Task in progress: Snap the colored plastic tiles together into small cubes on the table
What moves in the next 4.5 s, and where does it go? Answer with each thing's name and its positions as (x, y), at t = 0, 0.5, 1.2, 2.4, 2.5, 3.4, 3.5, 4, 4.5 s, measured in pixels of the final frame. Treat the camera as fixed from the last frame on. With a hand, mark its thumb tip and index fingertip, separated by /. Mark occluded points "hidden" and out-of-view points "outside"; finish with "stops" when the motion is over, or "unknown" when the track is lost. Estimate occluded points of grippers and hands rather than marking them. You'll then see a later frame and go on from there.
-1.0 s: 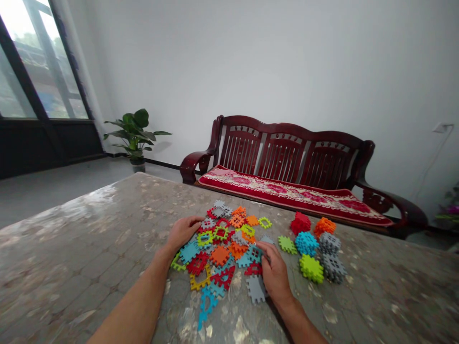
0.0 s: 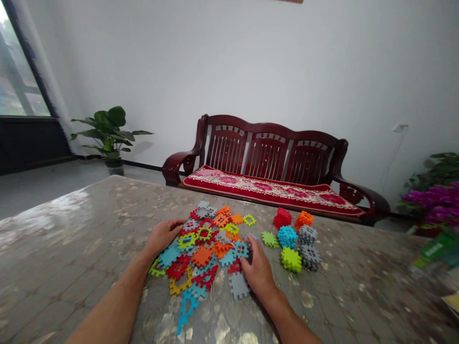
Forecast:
orange cut-out tile: (222, 249) (222, 249) (222, 249) (222, 249) (222, 249) (240, 242) stops
right hand: (245, 259)/(246, 236) (249, 252)/(252, 234) (249, 252)/(242, 243) (238, 248)/(231, 238) (238, 246)/(231, 240) (251, 238)/(247, 231) (251, 238)/(247, 231) (240, 248)/(238, 233) (242, 247)/(241, 229)

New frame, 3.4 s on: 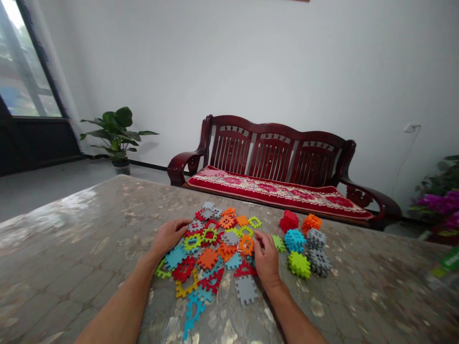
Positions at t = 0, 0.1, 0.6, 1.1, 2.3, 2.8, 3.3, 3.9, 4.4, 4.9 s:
orange cut-out tile: (246, 245) (246, 246) (245, 247) (248, 246) (250, 239) (304, 215) (317, 216) (312, 219) stops
right hand: (257, 241)/(253, 233) (257, 241)/(253, 233) (246, 251)/(244, 235) (248, 250)/(247, 231) (253, 246)/(255, 226) (300, 217)/(310, 205) (315, 218)/(324, 208) (312, 217)/(316, 208) (226, 272)/(221, 244) (222, 267)/(215, 259)

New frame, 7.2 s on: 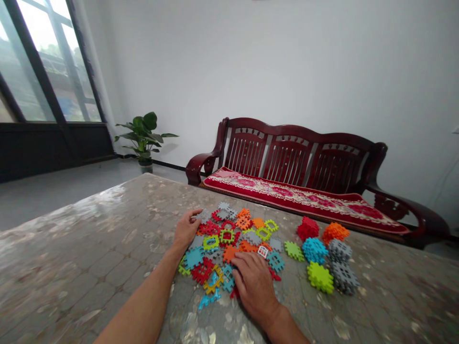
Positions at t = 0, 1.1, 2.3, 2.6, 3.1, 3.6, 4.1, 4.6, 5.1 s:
red window tile: (202, 270) (202, 270) (202, 270) (200, 271) (226, 253) (254, 236) (268, 237) stops
yellow square frame tile: (214, 280) (214, 280) (214, 280) (214, 280) (214, 280) (214, 280) (214, 280) (217, 275) (230, 265)
bright blue triangular tile: (209, 298) (209, 298) (209, 298) (209, 298) (209, 298) (209, 298) (209, 298) (215, 298) (237, 286)
left hand: (199, 220)/(201, 211) (197, 223)/(202, 217) (205, 223)/(208, 217) (205, 224)/(208, 218) (205, 224)/(208, 217) (206, 224)/(211, 221) (209, 254)/(215, 223) (209, 294)/(213, 242) (227, 264)/(227, 233)
right hand: (236, 272)/(230, 263) (261, 254)/(258, 242) (210, 265)/(212, 265) (207, 265)/(210, 262) (226, 251)/(223, 252) (259, 249)/(254, 243) (234, 287)/(237, 247) (241, 290)/(245, 252) (257, 259)/(256, 245)

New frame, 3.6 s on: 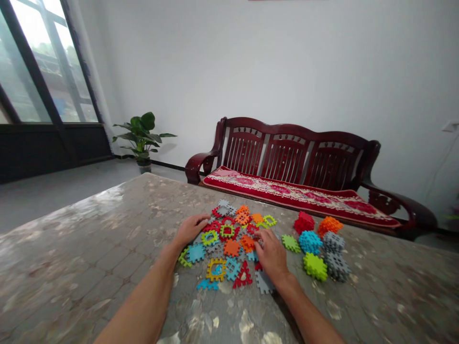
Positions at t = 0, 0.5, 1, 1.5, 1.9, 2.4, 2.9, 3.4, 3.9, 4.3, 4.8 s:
red window tile: (253, 228) (263, 225) stops
yellow square frame tile: (217, 269) (217, 269) (219, 267) (231, 257) stops
bright blue triangular tile: (208, 285) (208, 285) (218, 286) (238, 276) stops
lime green frame tile: (209, 237) (212, 237) (213, 236) (217, 235) stops
left hand: (207, 221)/(211, 218) (211, 248)/(215, 219) (211, 285)/(214, 237) (228, 257)/(227, 228) (203, 214)/(202, 211) (208, 219)/(209, 216) stops
right hand: (258, 242)/(253, 237) (235, 277)/(237, 241) (241, 280)/(244, 245) (256, 251)/(255, 239) (266, 241)/(264, 231) stops

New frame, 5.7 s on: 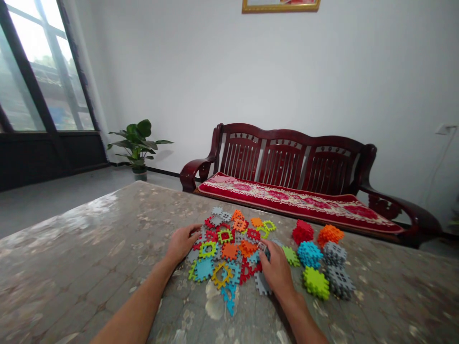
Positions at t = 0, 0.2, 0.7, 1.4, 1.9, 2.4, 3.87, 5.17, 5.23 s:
red window tile: (253, 234) (254, 235) (252, 233) (251, 231) (296, 220) (303, 227) stops
right hand: (263, 251)/(259, 240) (258, 242)/(258, 230) (257, 239)/(256, 227) (253, 236)/(253, 222) (295, 223)/(300, 210) (308, 225)/(314, 214) (250, 248)/(245, 242) stops

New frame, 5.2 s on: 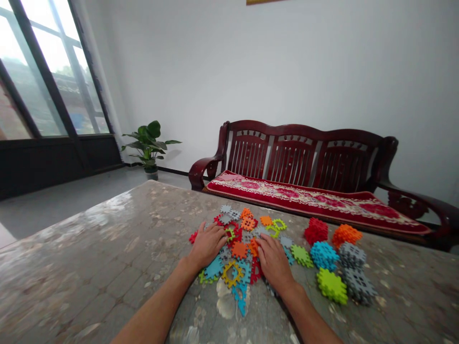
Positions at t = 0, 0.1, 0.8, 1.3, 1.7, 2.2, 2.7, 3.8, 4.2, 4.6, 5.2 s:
red square frame tile: hidden hidden (226, 238) (229, 233) (228, 233) (229, 234) (230, 234) (240, 242) (247, 249) stops
red square tile: (194, 237) (193, 238) (184, 239) stops
left hand: (228, 237)/(228, 239) (226, 235)/(226, 239) (214, 229)/(215, 236) (223, 234)/(222, 240) (225, 242)/(221, 243) (223, 244)/(220, 245) (224, 243)/(221, 244) (238, 235)/(230, 244) (245, 244)/(235, 254) (244, 245)/(236, 253) (245, 241)/(238, 249)
right hand: (261, 247)/(254, 240) (261, 246)/(254, 241) (269, 248)/(257, 238) (269, 250)/(257, 238) (268, 249)/(259, 235) (262, 247)/(259, 249) (273, 257)/(260, 247) (260, 251)/(255, 237) (256, 251)/(252, 240) (259, 248)/(252, 239) (250, 258)/(252, 238)

